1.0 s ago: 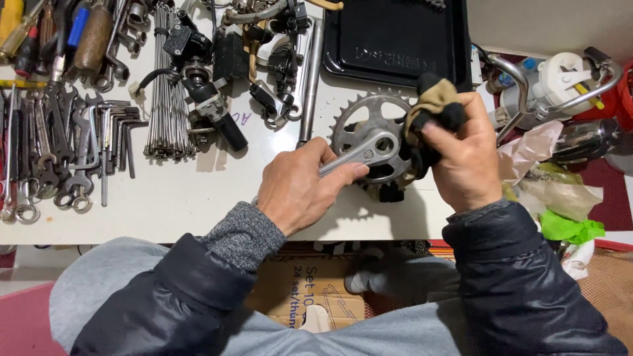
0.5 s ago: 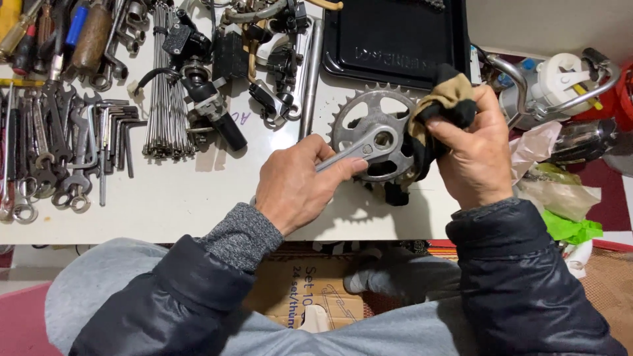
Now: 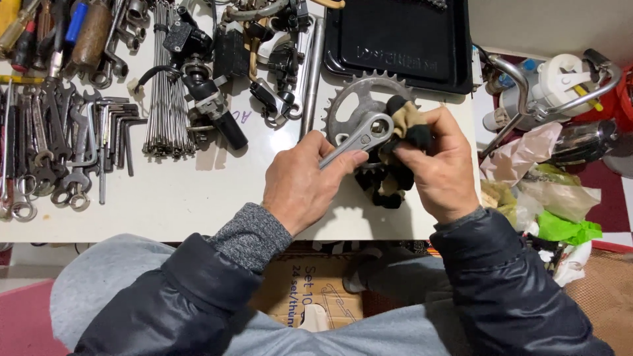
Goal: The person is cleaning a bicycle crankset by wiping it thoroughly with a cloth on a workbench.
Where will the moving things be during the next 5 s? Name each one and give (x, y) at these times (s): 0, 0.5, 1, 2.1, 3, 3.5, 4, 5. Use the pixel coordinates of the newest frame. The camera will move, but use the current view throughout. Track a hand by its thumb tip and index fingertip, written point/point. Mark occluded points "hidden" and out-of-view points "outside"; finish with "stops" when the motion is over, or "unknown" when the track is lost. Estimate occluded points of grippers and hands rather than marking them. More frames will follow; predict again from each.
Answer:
silver bicycle crankset: (370, 131) (372, 127) (376, 122) (376, 128) (369, 116) (374, 112) (374, 115) (390, 138)
tan and black cloth: (402, 138) (410, 130) (421, 122) (428, 132) (425, 130) (431, 132) (436, 129) (435, 117)
left hand: (361, 153)/(332, 167) (361, 150)/(335, 164) (367, 151)/(339, 166) (365, 154)/(337, 166) (359, 143)/(336, 164) (365, 143)/(339, 161) (368, 145)/(340, 165) (379, 166)/(343, 171)
right hand: (393, 144)/(410, 127) (397, 128)/(414, 118) (411, 115)/(427, 106) (410, 128)/(433, 119) (410, 117)/(427, 97) (422, 125)/(443, 89) (432, 121)/(444, 97) (429, 113)/(445, 95)

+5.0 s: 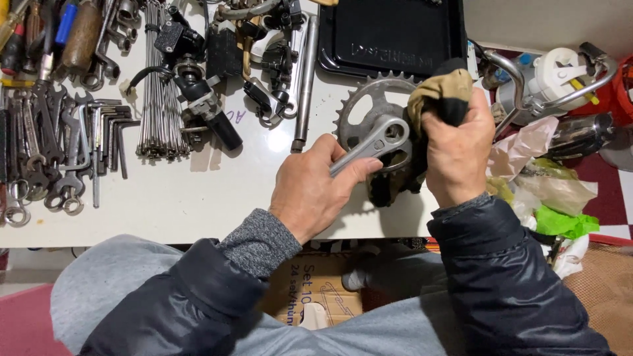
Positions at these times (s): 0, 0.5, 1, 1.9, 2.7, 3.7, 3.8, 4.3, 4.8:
silver bicycle crankset: (386, 135) (387, 133) (376, 105) (381, 104) (385, 99) (376, 105) (374, 106) (384, 109) (355, 152)
tan and black cloth: (431, 114) (444, 123) (428, 132) (424, 127) (414, 125) (407, 125) (402, 132) (425, 125) (400, 133)
left hand: (375, 164)/(339, 169) (374, 156)/(345, 168) (365, 134)/(341, 154) (372, 151)/(358, 149) (379, 151)/(367, 151) (370, 153)/(360, 157) (366, 154)/(357, 156) (393, 165)/(367, 160) (352, 105)/(326, 81)
right hand: (425, 110)/(440, 91) (430, 124)/(445, 108) (418, 124)/(420, 126) (411, 122)/(429, 103) (388, 131)/(406, 115) (386, 138)/(405, 117) (380, 149)/(401, 123) (408, 121)/(418, 116) (377, 151)/(392, 143)

